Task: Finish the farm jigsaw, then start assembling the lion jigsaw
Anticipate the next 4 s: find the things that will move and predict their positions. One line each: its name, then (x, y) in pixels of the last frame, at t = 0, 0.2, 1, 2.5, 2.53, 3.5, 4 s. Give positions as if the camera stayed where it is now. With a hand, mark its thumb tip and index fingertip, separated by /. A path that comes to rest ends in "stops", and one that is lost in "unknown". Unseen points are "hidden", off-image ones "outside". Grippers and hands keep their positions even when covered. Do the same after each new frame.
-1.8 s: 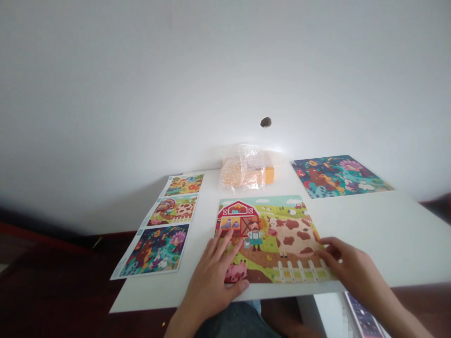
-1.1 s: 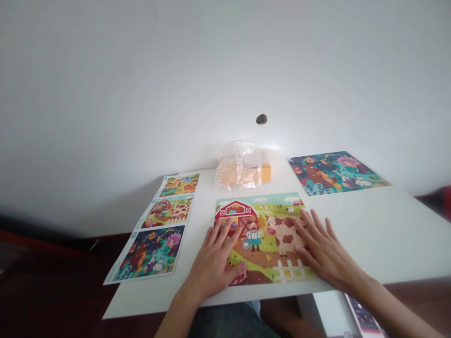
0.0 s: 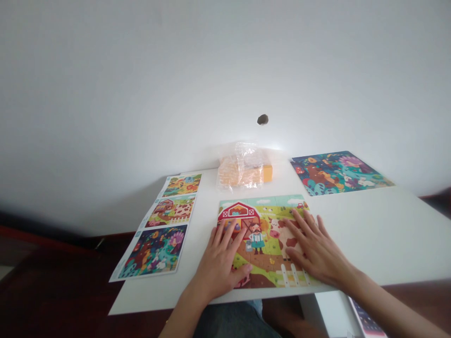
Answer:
assembled farm jigsaw: (270, 238) (270, 237) hidden (265, 223) (265, 223) (264, 223) (261, 219)
orange puzzle box: (247, 173) (247, 173) (247, 173) (246, 172) (246, 172) (241, 170) (237, 170)

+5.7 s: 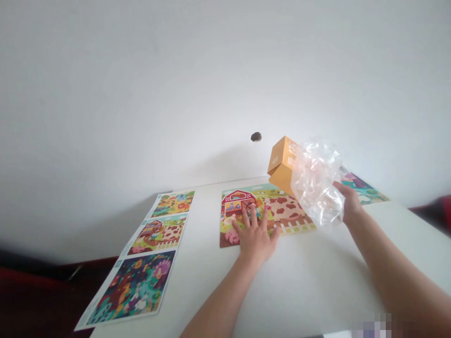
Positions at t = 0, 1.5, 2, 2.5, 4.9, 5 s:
assembled farm jigsaw: (264, 210) (272, 191) stops
orange puzzle box: (299, 171) (242, 227) (241, 225) (244, 237) (246, 253) (246, 253)
clear plastic bag: (319, 182) (249, 229) hidden hidden (304, 184) (304, 184)
left hand: (278, 228)/(267, 208) (210, 222)/(219, 212) (208, 225)/(213, 210) (209, 224)/(213, 213) (208, 223)/(207, 231) (207, 225)/(205, 231)
right hand: (329, 183)/(316, 183) (269, 212)/(267, 212) unknown

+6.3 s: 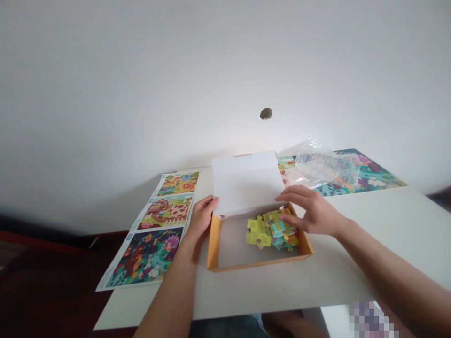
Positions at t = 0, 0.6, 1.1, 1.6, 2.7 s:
large pile of loose jigsaw pieces: (273, 231) (264, 233) (258, 238) (260, 242) (293, 195)
right hand: (282, 218)/(275, 203) (270, 259)/(264, 221) (260, 263)/(253, 220) (263, 258)/(251, 218) (292, 190)/(279, 188)

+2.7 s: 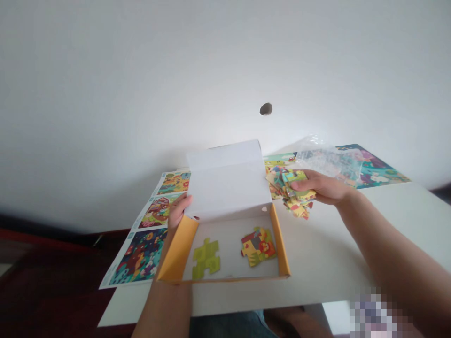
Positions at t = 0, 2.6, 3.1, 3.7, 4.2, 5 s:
orange puzzle box: hidden (209, 183) (174, 181) (227, 170) (234, 167) (227, 180)
large pile of loose jigsaw pieces: (295, 192) (262, 235) stops
small bunch of jigsaw pieces: (256, 247) hidden (216, 236) stops

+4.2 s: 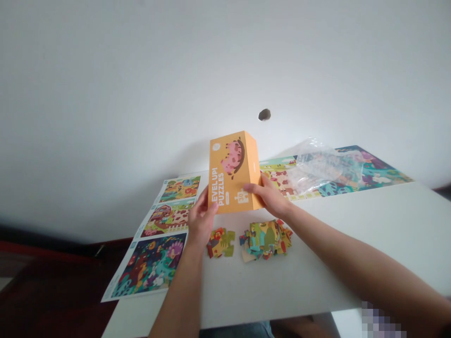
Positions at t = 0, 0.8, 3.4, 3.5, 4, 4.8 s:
orange puzzle box: (235, 173) (228, 185) (364, 162) stops
clear plastic bag: (323, 165) (322, 167) (368, 147) stops
large pile of loose jigsaw pieces: (266, 239) (266, 239) (266, 239) (266, 239) (250, 242) (231, 237)
left hand: (218, 205)/(211, 188) (199, 200)/(207, 190) (225, 262)/(220, 230) (235, 256)/(226, 224) (250, 253)/(234, 221) (235, 237)/(222, 218)
right hand: (244, 188)/(241, 178) (326, 175)/(322, 174) (330, 186)/(335, 160) (317, 211)/(314, 182) (254, 279)/(254, 217) (235, 262)/(230, 213)

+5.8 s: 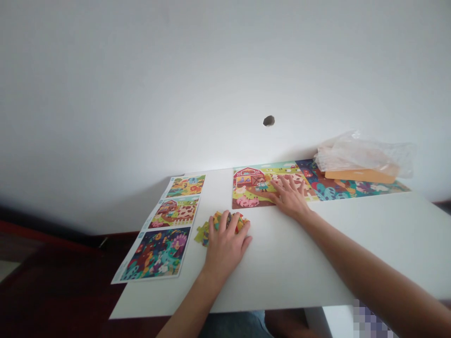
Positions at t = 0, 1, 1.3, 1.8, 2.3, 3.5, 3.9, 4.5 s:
assembled farm jigsaw: (271, 184) (272, 188) (274, 192) (277, 191) (279, 190) (285, 204) (303, 216) (312, 232)
large pile of loose jigsaw pieces: (222, 228) (217, 225) (218, 227) (221, 229) (215, 229) (211, 232) stops
left hand: (248, 237)/(252, 224) (237, 237)/(243, 229) (236, 246)/(241, 230) (189, 244)/(177, 231) (208, 252)/(183, 227) (201, 246)/(184, 224) (206, 248)/(187, 225) unknown
right hand: (271, 194)/(272, 181) (266, 194)/(271, 178) (268, 199)/(272, 182) (272, 198)/(276, 182) (213, 253)/(224, 207) (254, 205)/(260, 186) (264, 218)/(269, 196) (269, 234)/(273, 207)

